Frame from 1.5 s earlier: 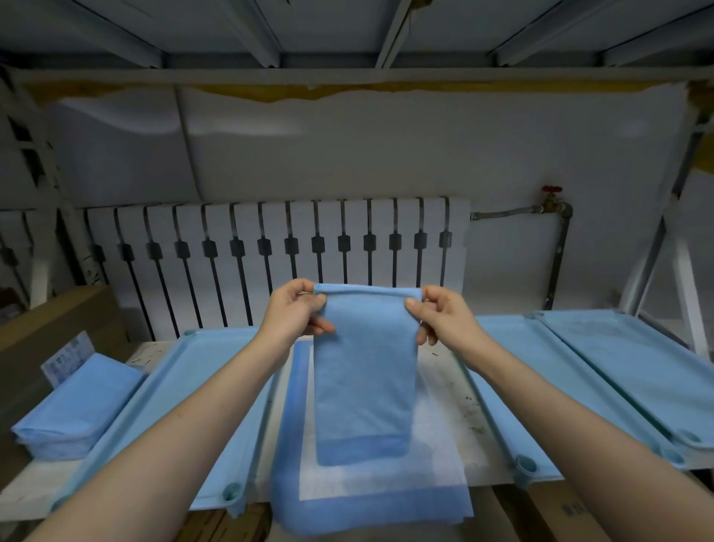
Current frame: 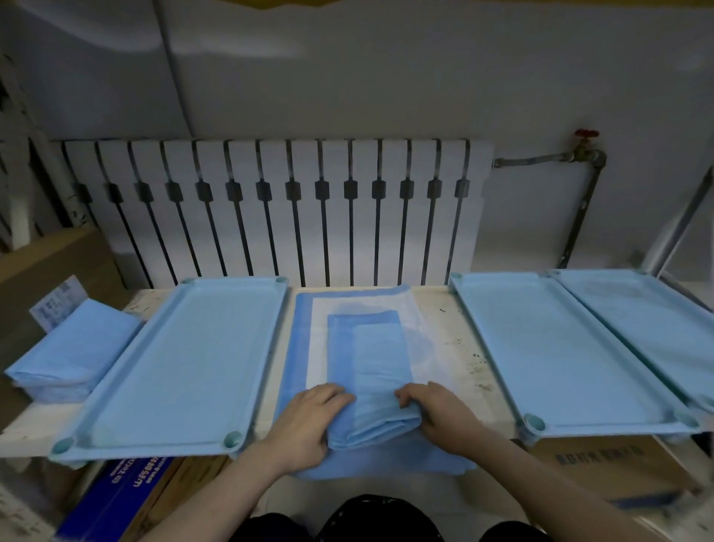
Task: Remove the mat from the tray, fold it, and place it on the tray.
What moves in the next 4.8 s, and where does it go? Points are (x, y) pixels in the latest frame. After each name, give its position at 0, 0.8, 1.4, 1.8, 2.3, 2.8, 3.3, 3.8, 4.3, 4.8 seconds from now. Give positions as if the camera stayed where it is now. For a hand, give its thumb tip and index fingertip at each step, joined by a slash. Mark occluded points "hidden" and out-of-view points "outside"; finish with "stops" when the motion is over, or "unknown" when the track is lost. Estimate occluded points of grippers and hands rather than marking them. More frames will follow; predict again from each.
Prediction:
blue absorbent pad: (370, 380) (368, 356) (367, 351) (367, 351) (369, 354) (366, 364) (369, 366) (371, 366) (377, 362) (385, 367)
left hand: (320, 434)/(350, 394) (339, 362)/(322, 381) (365, 367)/(362, 346) (359, 369)/(348, 345) (361, 390)/(352, 355) (340, 369)/(343, 359) (343, 363)/(335, 345) (343, 370)/(340, 354) (357, 372)/(369, 354) (382, 367)/(376, 361)
right hand: (421, 415)/(406, 409) (405, 356)/(414, 369) (398, 344)/(404, 357) (386, 370)/(385, 347) (406, 389)/(396, 377) (393, 345)/(400, 355) (404, 361)/(406, 344) (406, 362)/(408, 348) (397, 358)/(389, 360) (407, 346)/(406, 343)

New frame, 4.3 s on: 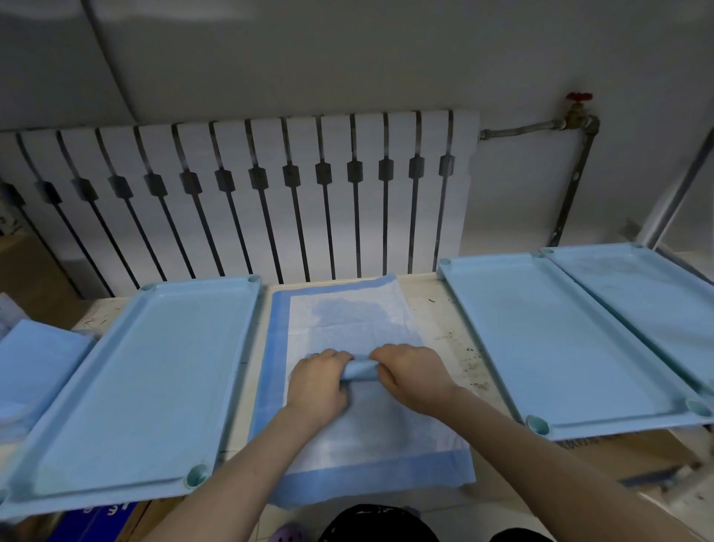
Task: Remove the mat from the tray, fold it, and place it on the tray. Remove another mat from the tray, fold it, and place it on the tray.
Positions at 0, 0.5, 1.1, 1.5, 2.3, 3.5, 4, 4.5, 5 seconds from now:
blue absorbent pad: (360, 370) (373, 391) (526, 343) (545, 365) (549, 384) stops
left hand: (340, 381)/(352, 359) (364, 380)/(358, 372) (346, 424)/(358, 429) (351, 427)/(363, 428) (268, 452)/(260, 437) (270, 438)/(265, 440) (265, 448)/(266, 434) (327, 381)/(319, 384) (354, 374)/(328, 378)
right hand: (382, 365)/(375, 365) (393, 352)/(391, 349) (541, 350)/(514, 340) (560, 372)/(541, 374) (406, 427)/(393, 410) (405, 437)/(393, 413) (405, 444)/(392, 414) (325, 458)/(332, 404) (350, 410)/(352, 414)

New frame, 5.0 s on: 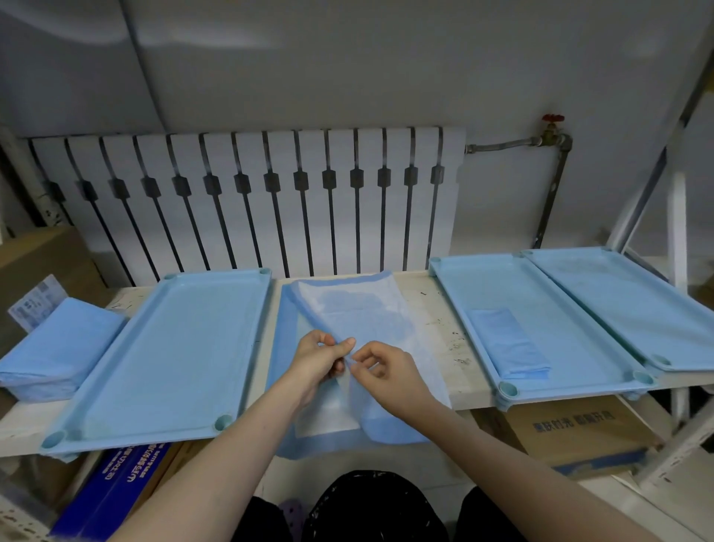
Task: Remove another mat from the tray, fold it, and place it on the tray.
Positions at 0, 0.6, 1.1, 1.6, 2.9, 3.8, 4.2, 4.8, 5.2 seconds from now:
blue absorbent pad with white center: (366, 346) (361, 347) (363, 352) (363, 358) (379, 363) (368, 402) (362, 380) (360, 369) (362, 330)
left hand: (354, 341)/(333, 343) (354, 367)/(341, 368) (345, 363)/(328, 363) (315, 381)/(322, 365) (325, 396)/(332, 392) (348, 334)/(335, 336) (339, 289)/(323, 301) (255, 289)/(268, 295) (257, 237)/(272, 236)
right hand: (352, 365)/(353, 367) (352, 372)/(352, 375) (355, 358)/(353, 365) (409, 354)/(389, 352) (401, 360)/(400, 363) (409, 314)/(397, 315) (410, 317)/(425, 316) (425, 281)/(441, 283) (447, 236)/(418, 240)

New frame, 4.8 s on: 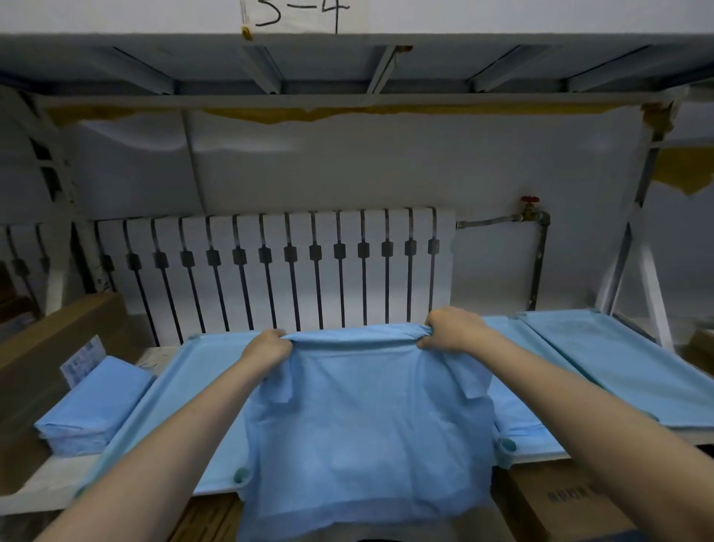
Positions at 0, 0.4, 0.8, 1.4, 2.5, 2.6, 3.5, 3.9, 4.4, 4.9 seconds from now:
blue absorbent pad with white center: (368, 425) (368, 382) (356, 278) (334, 410) (341, 419) (342, 420) (354, 371) (353, 391) (352, 383) (349, 384)
left hand: (279, 346)/(290, 352) (281, 302)/(293, 301) (279, 302)/(297, 272) (258, 436)/(258, 423) (263, 396)/(262, 395) (268, 393)/(270, 392) (310, 303)/(308, 303) (307, 376)/(303, 358) (254, 394)/(243, 395) (248, 404)/(246, 411)
right hand: (423, 340)/(437, 341) (440, 301)/(416, 304) (452, 291)/(428, 279) (417, 436)/(418, 450) (416, 394)/(414, 396) (413, 386)/(414, 390) (427, 332)/(434, 341) (416, 356)/(434, 353) (435, 390)/(454, 386) (449, 413)/(460, 406)

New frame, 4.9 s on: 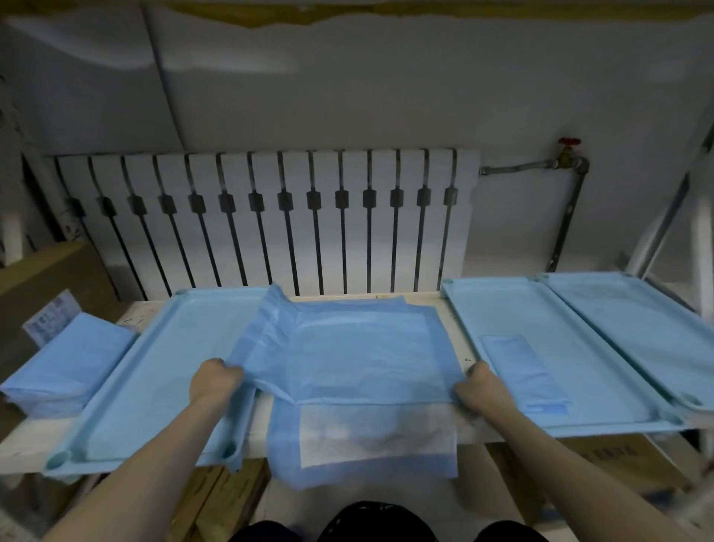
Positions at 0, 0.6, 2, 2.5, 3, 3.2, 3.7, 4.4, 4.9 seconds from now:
blue absorbent pad with white center: (348, 352) (335, 361) (369, 384) (388, 375) (382, 372) (377, 348) (355, 306) (366, 373) (366, 385)
left hand: (235, 372)/(233, 380) (204, 391)/(202, 392) (319, 399)/(320, 383) (316, 360)/(314, 339) (302, 325)/(302, 321) (294, 300)/(300, 298) (279, 235)/(278, 241) (298, 419)/(278, 424) (294, 402)/(294, 400)
right hand: (460, 387)/(472, 379) (460, 397)/(462, 390) (431, 297)/(420, 303) (468, 290)/(461, 306) (474, 299)/(504, 323) (474, 278)/(487, 306) (443, 236)/(446, 254) (463, 391)/(483, 408) (479, 464)/(461, 444)

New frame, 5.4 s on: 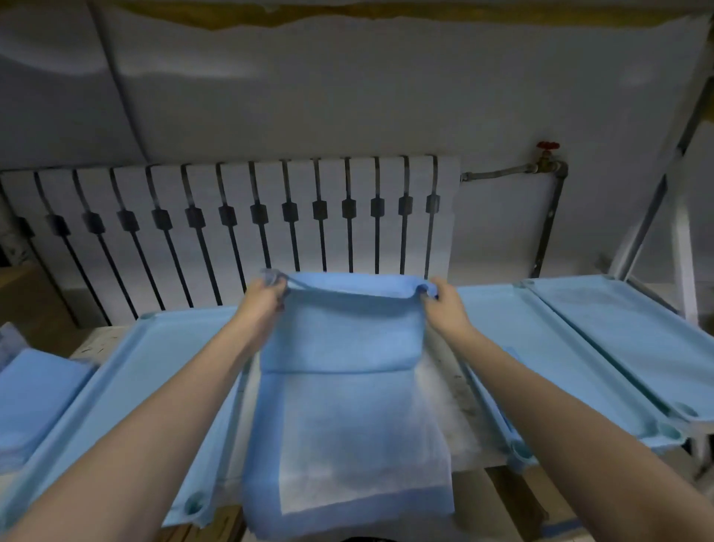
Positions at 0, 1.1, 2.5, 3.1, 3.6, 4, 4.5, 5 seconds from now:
blue absorbent pad with white center: (346, 322) (348, 395) (338, 377) (337, 380) (340, 378) (342, 379) (348, 380) (343, 382)
left hand: (283, 285)/(293, 287) (274, 432)/(264, 452) (266, 392)/(255, 382) (331, 404)/(325, 378) (314, 396)/(293, 373) (303, 407)/(289, 382) (304, 386)/(302, 375) (319, 369)/(323, 365)
right hand: (426, 297)/(419, 301) (443, 447)/(433, 451) (427, 383)/(422, 379) (361, 396)/(361, 374) (394, 385)/(408, 357) (415, 390)/(421, 365) (417, 361)/(413, 354) (386, 325)/(389, 325)

